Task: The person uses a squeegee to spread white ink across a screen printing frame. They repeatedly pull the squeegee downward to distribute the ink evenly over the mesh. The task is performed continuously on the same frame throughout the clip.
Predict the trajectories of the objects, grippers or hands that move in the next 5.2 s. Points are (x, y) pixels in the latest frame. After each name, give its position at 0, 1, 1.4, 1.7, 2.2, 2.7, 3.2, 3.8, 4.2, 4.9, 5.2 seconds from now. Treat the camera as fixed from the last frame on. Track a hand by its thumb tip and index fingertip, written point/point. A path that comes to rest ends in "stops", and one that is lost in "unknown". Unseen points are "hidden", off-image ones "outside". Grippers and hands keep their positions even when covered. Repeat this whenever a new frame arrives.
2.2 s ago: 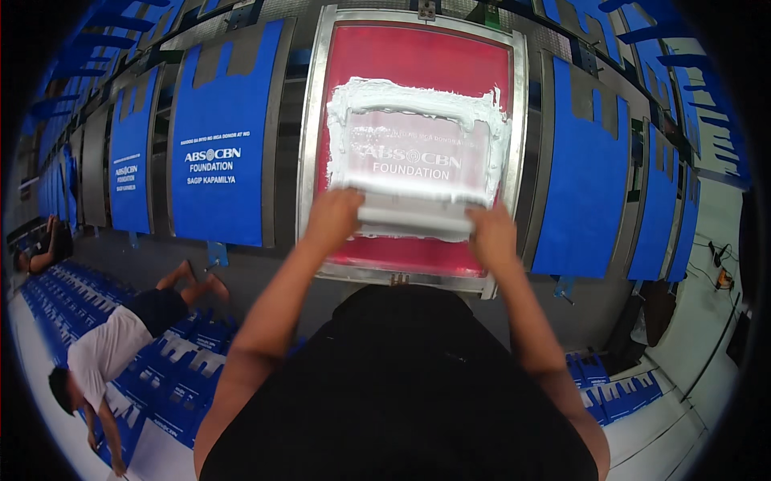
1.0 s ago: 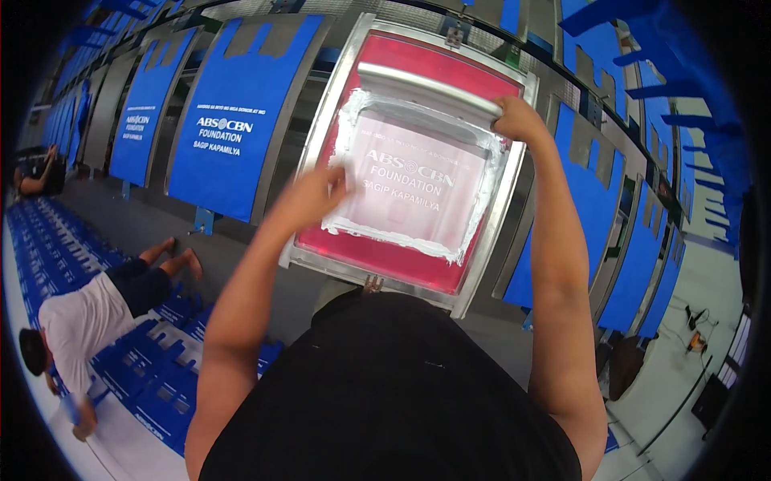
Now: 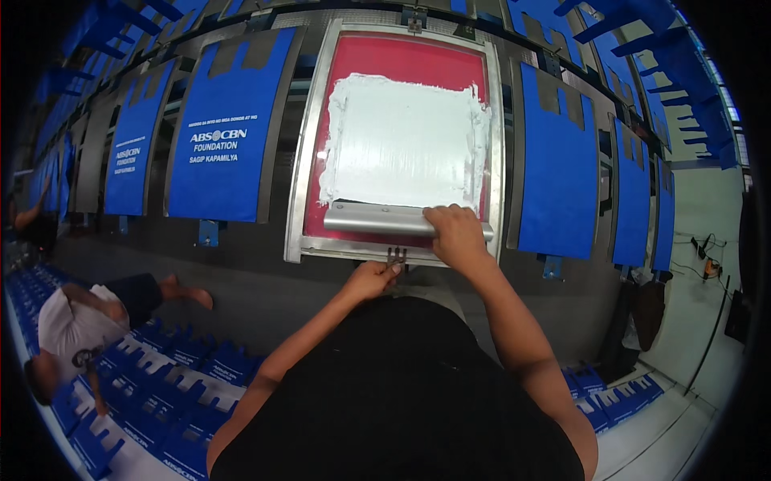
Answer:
metal-handled squeegee: (407, 221) (524, 196) (566, 210) (565, 206) (567, 204) (562, 210) (557, 201) (556, 208) (557, 232) (559, 181) (571, 245)
aluminum screen printing frame with red mesh: (402, 142) (500, 160) (548, 183) stops
left hand: (398, 266)/(391, 282) (421, 199)/(406, 185) (496, 207)/(481, 200) (497, 211)/(484, 202) (501, 205)/(479, 194) (493, 208)/(477, 199) (494, 201)/(473, 193) (495, 205)/(474, 197) (523, 213)/(510, 194) (533, 183)/(541, 169) (540, 251)/(545, 241)
right hand: (441, 237)/(432, 216) (575, 215)/(573, 201) (603, 225)/(600, 213) (602, 217)/(599, 208) (604, 219)/(601, 208) (597, 221)/(595, 211) (595, 216)/(593, 206) (593, 221)/(591, 211) (597, 243)/(597, 232) (580, 195)/(578, 186) (595, 252)/(593, 244)

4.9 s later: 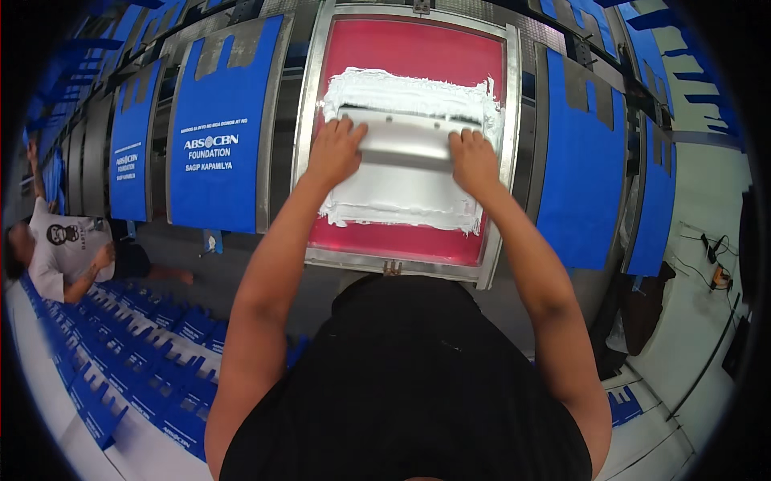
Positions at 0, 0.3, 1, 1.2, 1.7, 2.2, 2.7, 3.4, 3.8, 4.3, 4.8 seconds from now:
metal-handled squeegee: (406, 139) (405, 232) (415, 121) (411, 166) (417, 104) (413, 121) (408, 201) (407, 71) (411, 73) (406, 227) (408, 180)
left hand: (354, 149)/(362, 129) (345, 239)/(348, 226) (360, 119)/(361, 112) (351, 164)/(353, 158) (368, 106)/(363, 96) (360, 119)/(361, 109) (354, 189)/(359, 184) (390, 285)/(374, 293) (402, 283)/(399, 300) (402, 272)/(389, 286) (288, 197)/(279, 194)
right hand: (462, 156)/(456, 142) (468, 244)/(462, 230) (468, 136)/(466, 123) (478, 184)/(466, 166) (476, 126)/(467, 111) (468, 137)/(462, 124) (465, 211)/(458, 199) (474, 93)/(464, 71) (460, 86)/(444, 67) (443, 245)/(437, 223) (469, 198)/(471, 184)

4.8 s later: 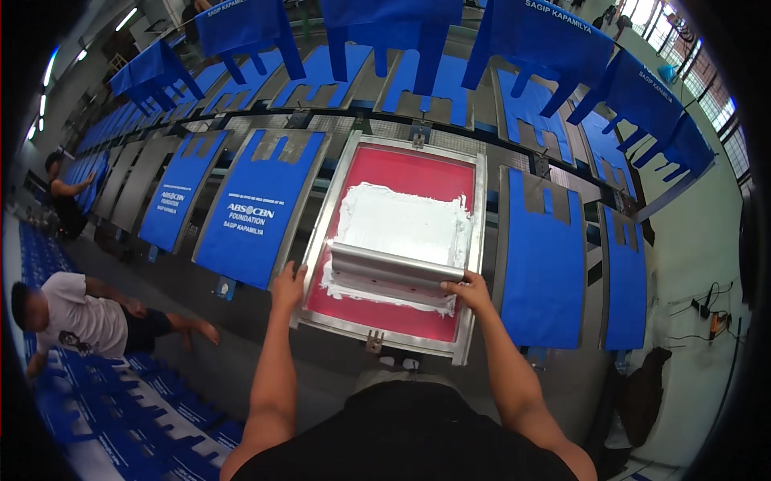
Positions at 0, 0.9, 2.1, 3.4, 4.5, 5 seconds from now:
metal-handled squeegee: (396, 271) (420, 286) (417, 308) (411, 322) (420, 266) (427, 226)
aluminum screen printing frame with red mesh: (399, 240) (415, 255) stops
left hand: (302, 267)/(295, 266) (334, 286)/(332, 280) (382, 312)/(378, 284) (375, 315)/(380, 310) (385, 265)/(383, 258) (401, 228)/(396, 219)
right hand: (443, 287)/(446, 278) (464, 298)/(467, 289) (468, 316)/(466, 304) (447, 327)/(445, 320) (459, 279)/(454, 271) (463, 241)/(457, 233)

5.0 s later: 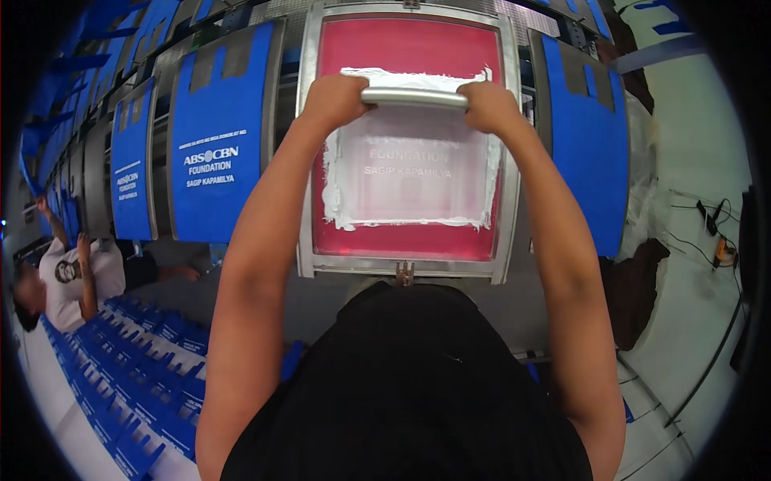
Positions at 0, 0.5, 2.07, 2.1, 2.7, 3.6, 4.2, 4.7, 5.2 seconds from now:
metal-handled squeegee: (414, 97) (415, 139) (407, 221) (409, 215) (420, 175) (594, 214) (592, 203) (587, 199) (589, 195)
aluminum screen printing frame with red mesh: (411, 142) (411, 142) (402, 134) (402, 131) (416, 136) (585, 174) (579, 162) (576, 162) (580, 171)
left hand: (372, 108)/(363, 94) (363, 143)/(363, 134) (411, 271)/(406, 281) (408, 270)/(405, 277) (305, 200)/(305, 188) (518, 227)/(508, 212) (507, 208)/(493, 193) (510, 209)/(495, 196) (525, 210)/(507, 197)
right hand: (476, 116)/(465, 103) (471, 154)/(465, 143) (463, 234)/(455, 212) (468, 229)/(462, 205) (487, 187)/(489, 176) (630, 228)/(628, 217) (624, 215)/(622, 203) (620, 213)/(619, 202) (628, 213)/(626, 199)

